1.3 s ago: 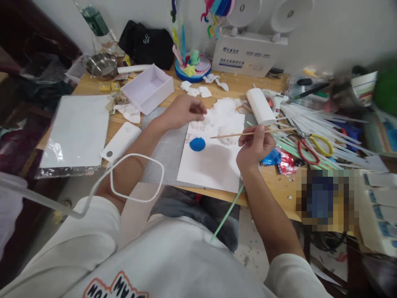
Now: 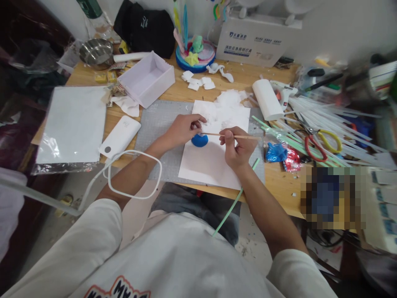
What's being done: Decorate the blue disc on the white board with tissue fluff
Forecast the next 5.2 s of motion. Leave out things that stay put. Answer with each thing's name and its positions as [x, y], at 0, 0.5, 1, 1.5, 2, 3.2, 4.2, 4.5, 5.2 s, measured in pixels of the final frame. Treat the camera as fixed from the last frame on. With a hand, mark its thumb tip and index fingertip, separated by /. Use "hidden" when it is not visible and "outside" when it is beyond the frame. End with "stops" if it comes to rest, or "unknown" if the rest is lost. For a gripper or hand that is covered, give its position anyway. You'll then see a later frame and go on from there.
thin wooden stick: [234, 136] [224, 120] [214, 108] [240, 109] [275, 117] [268, 118] [237, 130] [238, 132] [233, 136]
small white tissue piece: hidden hidden hidden hidden hidden [246, 75] [201, 137] stops
left hand: [199, 131]/[206, 124] [194, 124]/[198, 122] [192, 126]/[198, 125] [192, 127]/[198, 126] [216, 92]/[217, 95] [242, 78]/[246, 70] [199, 135]/[200, 134] [198, 132]/[200, 133] [199, 131]/[201, 133]
right hand: [228, 132]/[218, 137] [218, 115]/[214, 129] [204, 102]/[211, 120] [244, 96]/[233, 113] [299, 105]/[277, 116] [297, 106]/[269, 118] [239, 123]/[227, 130] [244, 125]/[229, 132] [229, 131]/[219, 137]

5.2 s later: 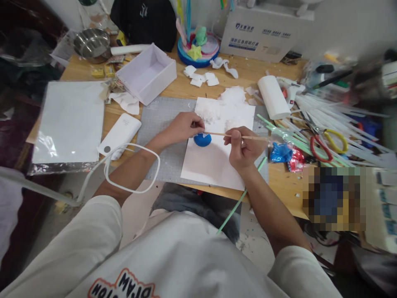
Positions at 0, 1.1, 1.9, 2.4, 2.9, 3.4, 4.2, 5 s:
thin wooden stick: [239, 137] [269, 120] [267, 126] [256, 128] [239, 133] [240, 133] [237, 139] [210, 112]
small white tissue piece: hidden hidden hidden [228, 94] [196, 141] [204, 136] [204, 134] [200, 132]
left hand: [201, 130]/[203, 132] [201, 115]/[204, 116] [246, 85]/[249, 87] [229, 98]/[229, 91] [198, 138]/[199, 140] [201, 131]/[203, 132] [199, 131]/[201, 132] [195, 126]/[201, 128]
right hand: [235, 132]/[224, 137] [285, 105]/[260, 122] [289, 109]/[266, 128] [272, 116]/[252, 130] [240, 129]/[229, 133] [240, 128]/[229, 133] [233, 135]/[223, 140] [206, 98]/[214, 115]

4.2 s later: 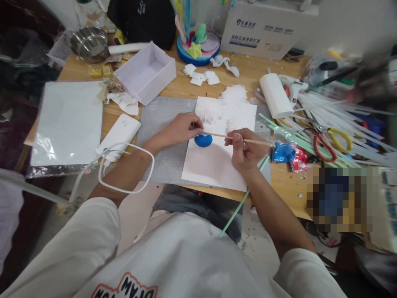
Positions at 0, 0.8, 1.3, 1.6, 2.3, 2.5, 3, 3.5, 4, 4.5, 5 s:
thin wooden stick: [239, 139] [211, 112] [265, 132] [272, 131] [270, 132] [257, 128] [238, 134] [241, 134] [241, 133] [237, 138] [232, 134]
small white tissue piece: hidden hidden hidden hidden [260, 87] [231, 113] [197, 144] [198, 139] [202, 135] [201, 135] [198, 133]
left hand: [200, 131]/[202, 132] [195, 126]/[201, 128] [214, 104]/[219, 104] [247, 96]/[250, 98] [255, 82]/[261, 84] [227, 111]/[231, 107] [196, 143]/[199, 143] [196, 137]/[198, 137] [199, 131]/[202, 133] [199, 131]/[201, 132] [199, 125]/[202, 129]
right hand: [235, 135]/[225, 140] [207, 98]/[216, 115] [291, 110]/[265, 134] [296, 110]/[272, 133] [299, 109]/[269, 132] [279, 111]/[255, 129] [239, 128]/[227, 135] [243, 129]/[230, 136] [246, 126]/[231, 132] [236, 133]/[225, 141] [228, 129]/[221, 138]

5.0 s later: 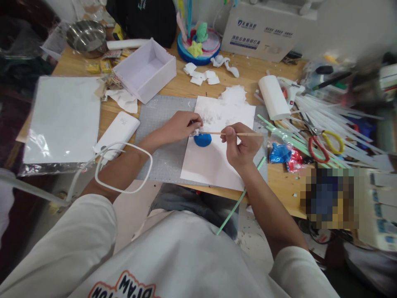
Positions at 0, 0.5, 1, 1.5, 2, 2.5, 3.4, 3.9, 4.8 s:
thin wooden stick: [232, 134] [229, 109] [263, 125] [264, 127] [251, 128] [238, 128] [241, 132] [234, 137] [231, 115]
small white tissue piece: hidden hidden hidden hidden [216, 107] [200, 146] [199, 136] [201, 136] [199, 133]
left hand: [199, 125]/[201, 128] [199, 136]/[201, 129] [218, 95]/[221, 97] [218, 113]/[225, 112] [215, 106]/[212, 105] [199, 145]/[198, 146] [198, 133]/[197, 134] [198, 133]/[198, 133] [195, 134]/[200, 132]
right hand: [228, 129]/[221, 138] [225, 96]/[221, 118] [288, 106]/[265, 127] [281, 108]/[258, 128] [263, 114]/[244, 131] [243, 119]/[231, 129] [249, 123]/[233, 132] [231, 133]/[222, 140] [229, 100]/[222, 121]

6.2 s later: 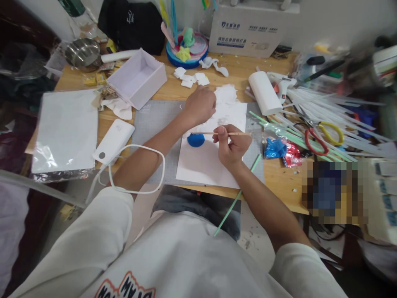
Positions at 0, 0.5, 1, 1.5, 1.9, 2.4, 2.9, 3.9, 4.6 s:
thin wooden stick: [221, 133] [221, 133] [223, 134] [226, 135] [220, 138] [219, 140] [212, 133] [251, 123] [253, 122]
small white tissue piece: hidden [214, 100] [191, 144] [191, 137] [192, 137] [193, 137] [189, 135] hidden hidden
left hand: [212, 110]/[212, 112] [210, 99]/[212, 98] [188, 141]/[188, 142] [189, 133]/[191, 134] [190, 133]/[191, 134] [190, 132]/[191, 133] [184, 130]/[191, 130] [207, 103]/[209, 104] [216, 102]/[216, 103]
right hand: [221, 128]/[213, 138] [220, 129]/[214, 139] [222, 129]/[214, 135] [227, 130]/[218, 135] [216, 134]/[210, 141] [214, 136]/[208, 142] [206, 128]/[205, 138] [278, 105]/[251, 124] [276, 104]/[250, 126]

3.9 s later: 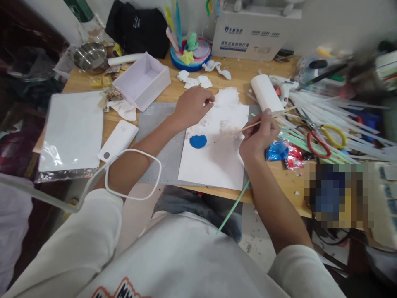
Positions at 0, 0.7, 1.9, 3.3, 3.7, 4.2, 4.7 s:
thin wooden stick: [254, 125] [256, 124] [229, 133] [220, 110] [269, 118] [263, 121] [260, 122]
small white tissue piece: hidden [222, 105] [195, 137] [192, 135] hidden hidden hidden
left hand: [210, 105]/[212, 106] [219, 104]/[219, 105] [192, 136]/[193, 137] [186, 135]/[190, 136] [209, 112]/[212, 113] [217, 106]/[218, 104] [215, 95]/[220, 99]
right hand: [281, 107]/[254, 126] [279, 107]/[253, 128] [232, 127]/[221, 134] [215, 96]/[215, 118] [305, 97]/[272, 119] [280, 109]/[255, 120] [278, 104]/[255, 122]

